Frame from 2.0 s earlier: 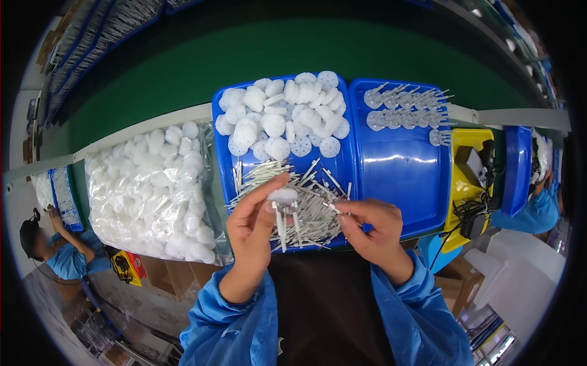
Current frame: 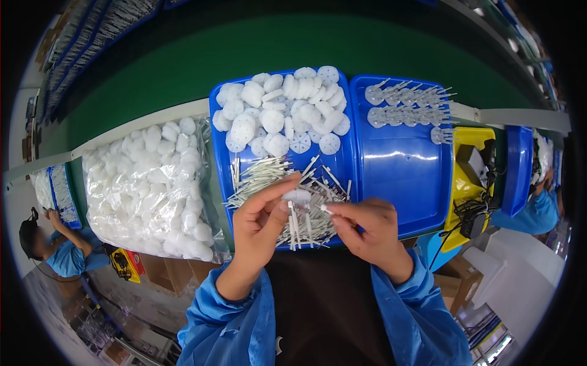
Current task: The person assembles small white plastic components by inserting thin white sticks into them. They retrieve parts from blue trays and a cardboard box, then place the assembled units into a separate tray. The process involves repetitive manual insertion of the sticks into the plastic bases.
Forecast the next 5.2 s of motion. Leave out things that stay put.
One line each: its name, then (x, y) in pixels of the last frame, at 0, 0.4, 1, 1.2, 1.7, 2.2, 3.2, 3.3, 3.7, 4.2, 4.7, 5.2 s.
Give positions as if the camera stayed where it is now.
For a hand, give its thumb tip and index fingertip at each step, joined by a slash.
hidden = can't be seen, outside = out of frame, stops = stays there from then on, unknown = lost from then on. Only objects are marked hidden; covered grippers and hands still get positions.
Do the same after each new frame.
white perforated plastic disc: (297, 196) (300, 198) (301, 202) (302, 203) (302, 203) (326, 221) (343, 221) (346, 221) (346, 213) (353, 214) (390, 185) (390, 188)
thin white stick: (327, 210) (322, 207) (315, 203) (316, 201) (316, 202) hidden hidden hidden hidden hidden hidden hidden
left hand: (287, 206)/(293, 183) (293, 210)/(297, 186) (297, 214)/(299, 192) (298, 216)/(300, 195) (303, 222)/(300, 195) (330, 233)/(333, 202) (338, 234)/(345, 206) (337, 234)/(347, 206) (335, 225)/(347, 198) (335, 225)/(345, 202) (358, 227)/(376, 195) (371, 188)/(387, 178)
right hand: (329, 216)/(327, 204) (327, 217)/(324, 204) (319, 211)/(327, 204) (320, 211)/(328, 202) (320, 217)/(324, 202) (334, 225)/(333, 202) (349, 221)/(347, 205) (350, 219)/(348, 205) (350, 216)/(351, 205) (353, 213)/(350, 203) (389, 198)/(393, 188) (391, 195)/(398, 187)

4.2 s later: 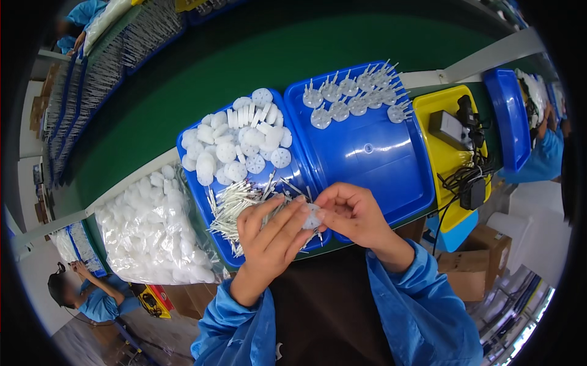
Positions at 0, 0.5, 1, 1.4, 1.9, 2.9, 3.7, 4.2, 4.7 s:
white perforated plastic disc: (311, 217) (355, 179) (358, 182) (361, 185) (361, 188) (362, 188) (382, 119) stops
left hand: (305, 231)/(303, 207) (328, 228)/(330, 194) (340, 187)/(352, 173) (346, 194)/(350, 186) (347, 191)/(353, 185) (348, 191)/(352, 187) (349, 259)/(360, 244) (427, 266)/(446, 253) (437, 271)/(452, 271)
right hand: (317, 216)/(314, 206) (361, 192)/(360, 182) (366, 188)/(370, 179) (371, 194)/(374, 185) (369, 193)/(371, 185) (368, 195)/(369, 187) (378, 154)/(381, 146) (502, 162)/(500, 167) (465, 214)/(483, 183)

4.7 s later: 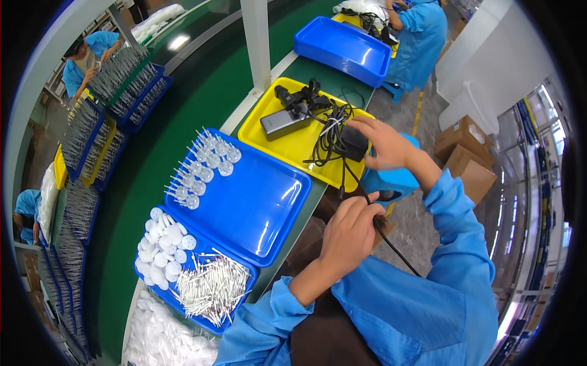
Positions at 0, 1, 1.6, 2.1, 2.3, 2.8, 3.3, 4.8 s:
black power adapter with cable: (352, 143) (348, 165) (335, 167) (327, 167) (337, 177) (364, 187) (408, 210) (361, 165)
gray rectangular power brick: (284, 123) (284, 123) (284, 123) (284, 123) (284, 123) (284, 123) (278, 105) (276, 116)
black plug with cord: (288, 98) (288, 98) (288, 98) (288, 98) (288, 98) (288, 98) (330, 123) (309, 74)
left hand: (369, 221)/(380, 210) (350, 180)/(330, 151) (336, 184)/(322, 154) (314, 183)/(319, 153) (324, 192)/(327, 162) (306, 161)/(305, 124) (279, 119)/(279, 91) (308, 105)/(322, 78)
right hand: (363, 157)/(349, 123) (361, 135)/(346, 137) (366, 155)/(364, 157) (370, 172)/(365, 164) (371, 176)/(356, 168) (377, 191)/(358, 164) (427, 210)/(395, 190) (375, 174)/(356, 146)

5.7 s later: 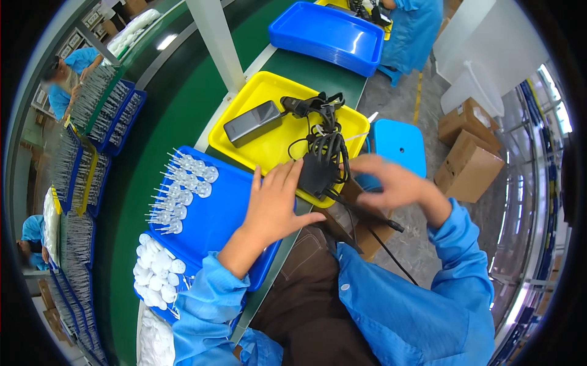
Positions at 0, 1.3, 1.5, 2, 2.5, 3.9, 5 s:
thin white stick: hidden hidden hidden hidden hidden (210, 283) (200, 249)
black power adapter with cable: (317, 175) (320, 173) (318, 175) (322, 168) (329, 168) stops
left hand: (316, 211)/(298, 161) (327, 195)/(321, 161) (320, 200)/(321, 168) (329, 196)/(330, 158) (296, 273)/(289, 251) (207, 310)/(190, 300) (193, 274)/(186, 263)
right hand: (357, 189)/(347, 159) (335, 104)/(341, 122) (358, 114)/(353, 124) (186, 311)/(171, 302) outside (216, 279)/(207, 279) (206, 257)/(194, 251)

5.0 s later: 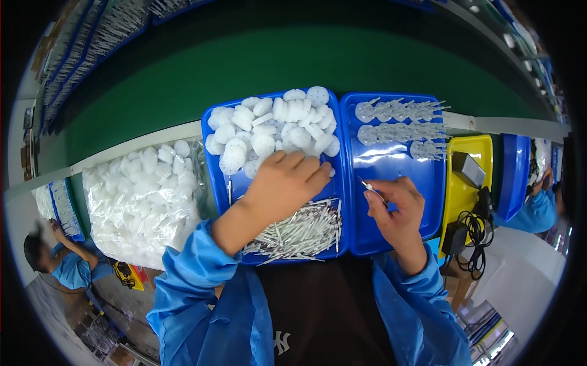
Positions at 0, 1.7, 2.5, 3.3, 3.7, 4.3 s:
white perforated plastic disc: (329, 171) (288, 214) (296, 212) (308, 228) (312, 232) (311, 233)
thin white stick: (371, 188) (310, 223) (309, 206) hidden hidden hidden
left hand: (314, 182)/(325, 169) (291, 221)/(290, 196) (294, 223)/(294, 201) (305, 234)/(311, 216) (307, 236)/(313, 219) (307, 241)/(316, 217)
right hand: (362, 197)/(367, 185) (314, 230)/(314, 218) (311, 215)/(316, 208) (312, 234)/(314, 214) (317, 236)/(316, 216) (322, 237)/(321, 220)

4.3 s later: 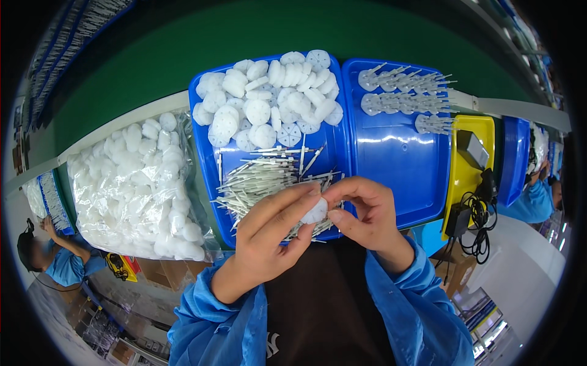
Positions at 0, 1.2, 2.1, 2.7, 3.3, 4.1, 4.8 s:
white perforated plastic disc: (314, 210) (284, 200) (288, 195) (283, 202) (291, 194) (289, 205) (309, 220)
thin white stick: hidden (307, 233) (303, 214) (284, 235) (313, 213) hidden hidden
thin white stick: hidden (308, 205) (310, 196) (309, 210) (310, 195) (304, 201) (308, 226)
left hand: (308, 221)/(319, 192) (285, 209)/(287, 180) (281, 200)/(290, 178) (283, 205)/(286, 183) (289, 204)/(293, 180) (302, 220)/(287, 186) (310, 225)/(313, 202)
right hand: (325, 216)/(323, 196) (313, 214)/(307, 198) (317, 207)/(316, 196) (314, 212)/(313, 202) (311, 207)/(315, 197) (307, 207)/(308, 189) (318, 218)/(311, 200)

